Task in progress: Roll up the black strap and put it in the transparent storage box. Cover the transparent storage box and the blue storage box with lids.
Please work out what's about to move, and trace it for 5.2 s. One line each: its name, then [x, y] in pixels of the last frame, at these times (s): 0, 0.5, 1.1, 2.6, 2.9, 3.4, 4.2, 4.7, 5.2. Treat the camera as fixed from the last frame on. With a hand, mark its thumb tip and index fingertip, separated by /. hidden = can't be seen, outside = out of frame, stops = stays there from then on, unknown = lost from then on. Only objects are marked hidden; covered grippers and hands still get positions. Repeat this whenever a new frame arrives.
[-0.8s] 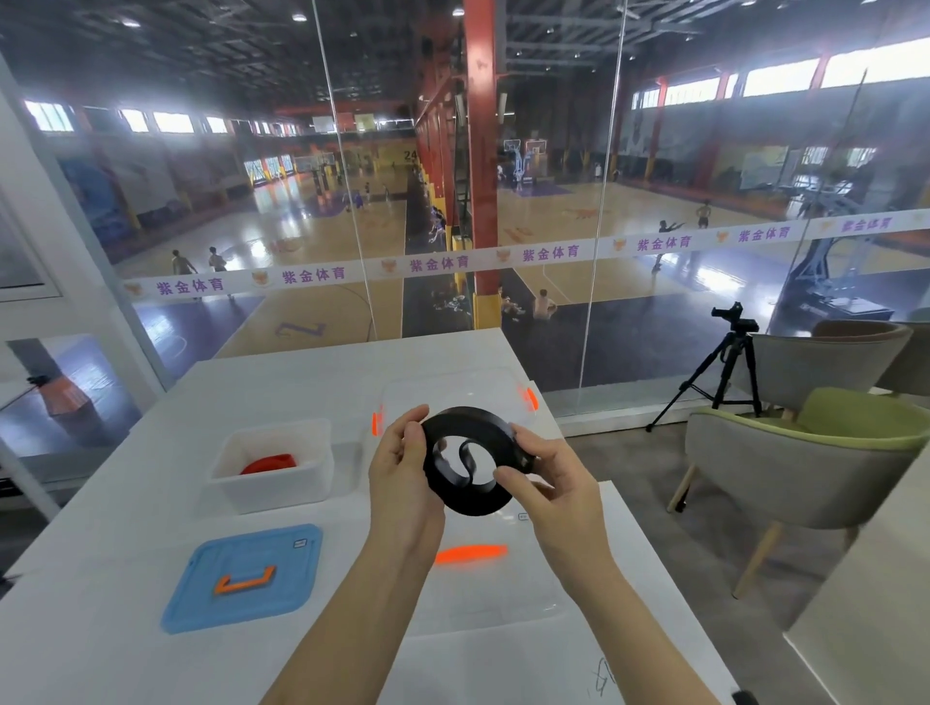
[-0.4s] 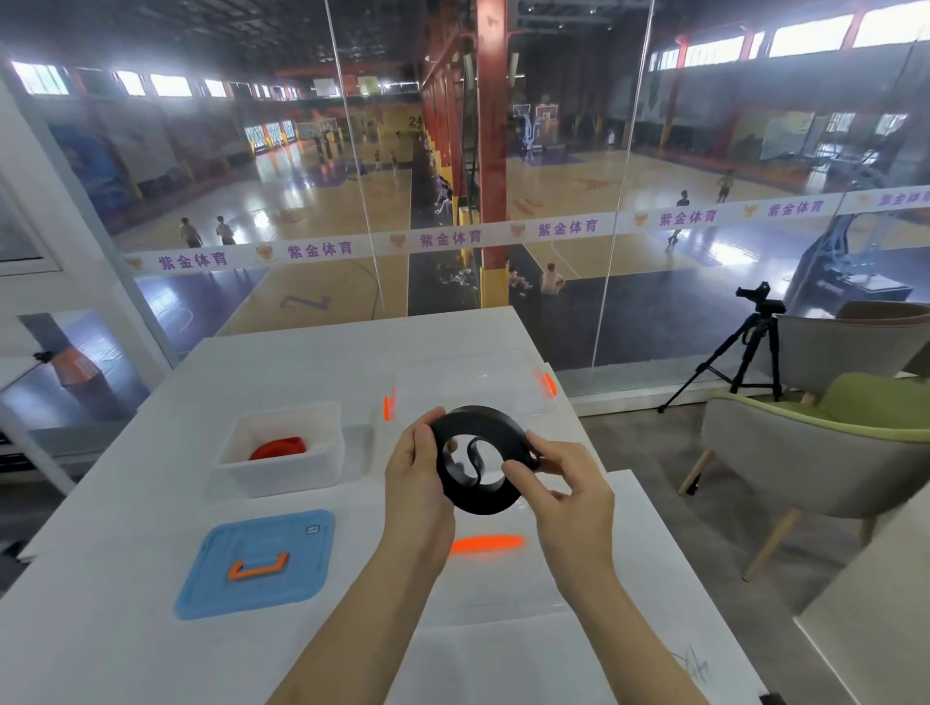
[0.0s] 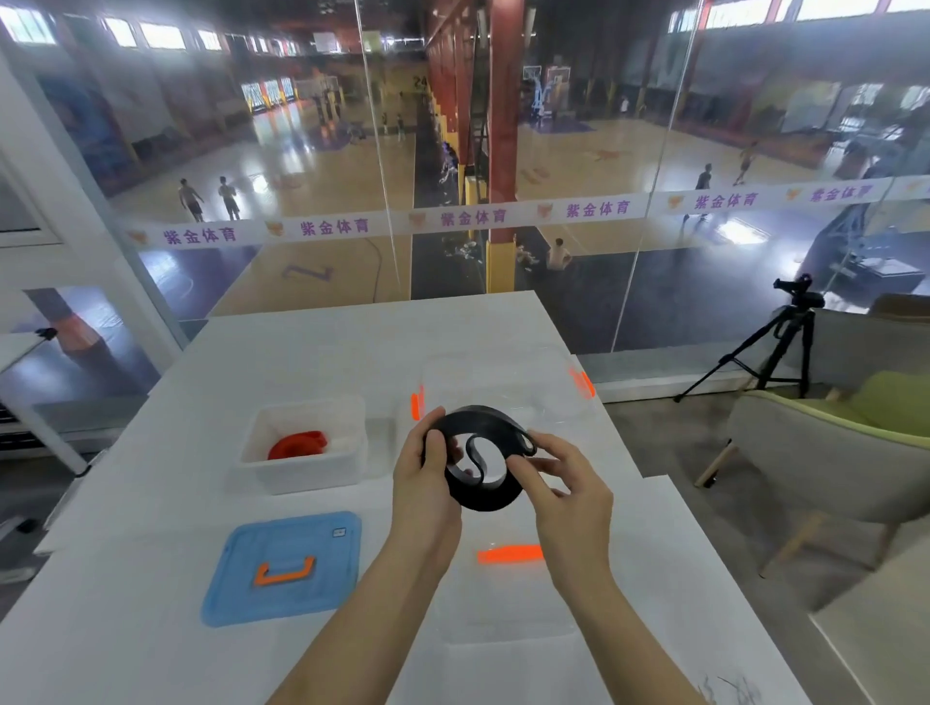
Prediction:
black strap: [481, 458] [454, 422] [463, 374] [461, 424] stops
transparent lid with orange handle: [511, 561] [511, 561] [511, 561] [511, 561] [511, 561] [511, 561] [525, 563] [518, 442] [507, 384]
left hand: [435, 436]/[447, 413] [413, 403]/[424, 387] [422, 389]/[420, 379] [433, 390]/[418, 369] [437, 405]/[429, 383] [458, 526]/[449, 496] [447, 551]/[417, 538] [441, 446]/[414, 432] [434, 386]/[428, 387]
right hand: [514, 460]/[527, 437] [470, 426]/[482, 401] [481, 367]/[481, 355] [473, 400]/[482, 395] [480, 389]/[480, 384] [554, 512]/[551, 499] [595, 555]/[607, 537] [589, 439]/[600, 424] [570, 372]/[575, 365]

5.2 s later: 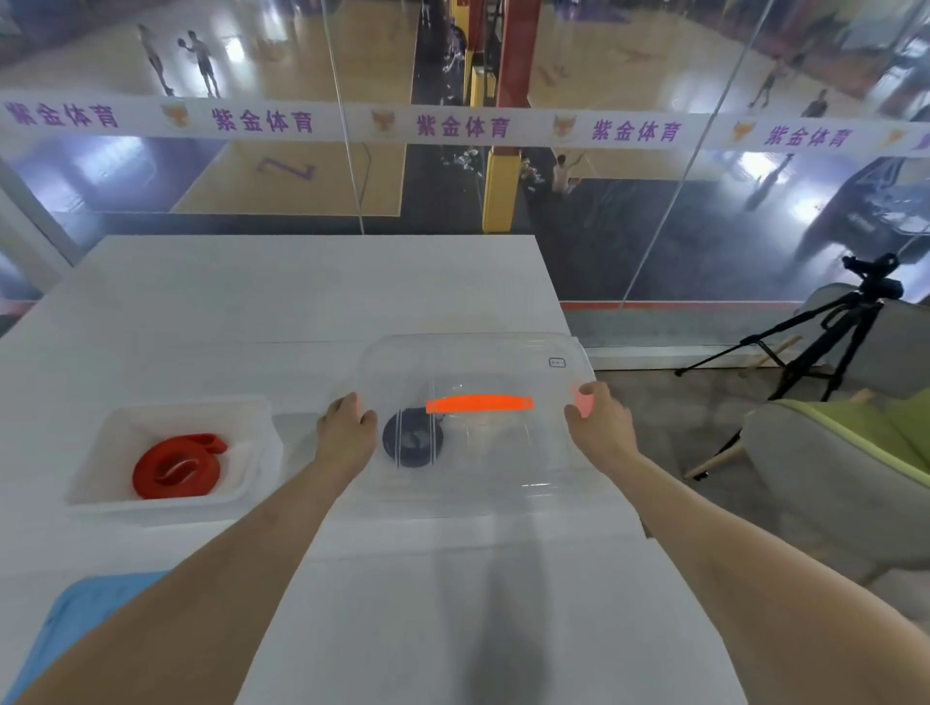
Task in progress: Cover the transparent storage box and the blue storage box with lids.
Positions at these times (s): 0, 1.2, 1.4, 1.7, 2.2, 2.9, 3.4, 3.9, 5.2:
blue lid with orange handle: [80, 632] [80, 632] [80, 632] [80, 632] [80, 632] [112, 663] [73, 553] [143, 446] [158, 455]
left hand: [364, 415]/[358, 408] [388, 435]/[344, 405] [390, 431]/[345, 402] [385, 478]/[364, 440] [126, 660]/[125, 610] [45, 681]/[54, 642] outside [72, 464]/[69, 433] [102, 498]/[112, 468]
right hand: [573, 408]/[582, 393] [531, 424]/[559, 392] [530, 424]/[559, 394] [486, 463]/[499, 436] [222, 656]/[231, 615] [172, 676]/[206, 635] [153, 579]/[180, 542] [188, 467]/[215, 444] [190, 490]/[229, 459]

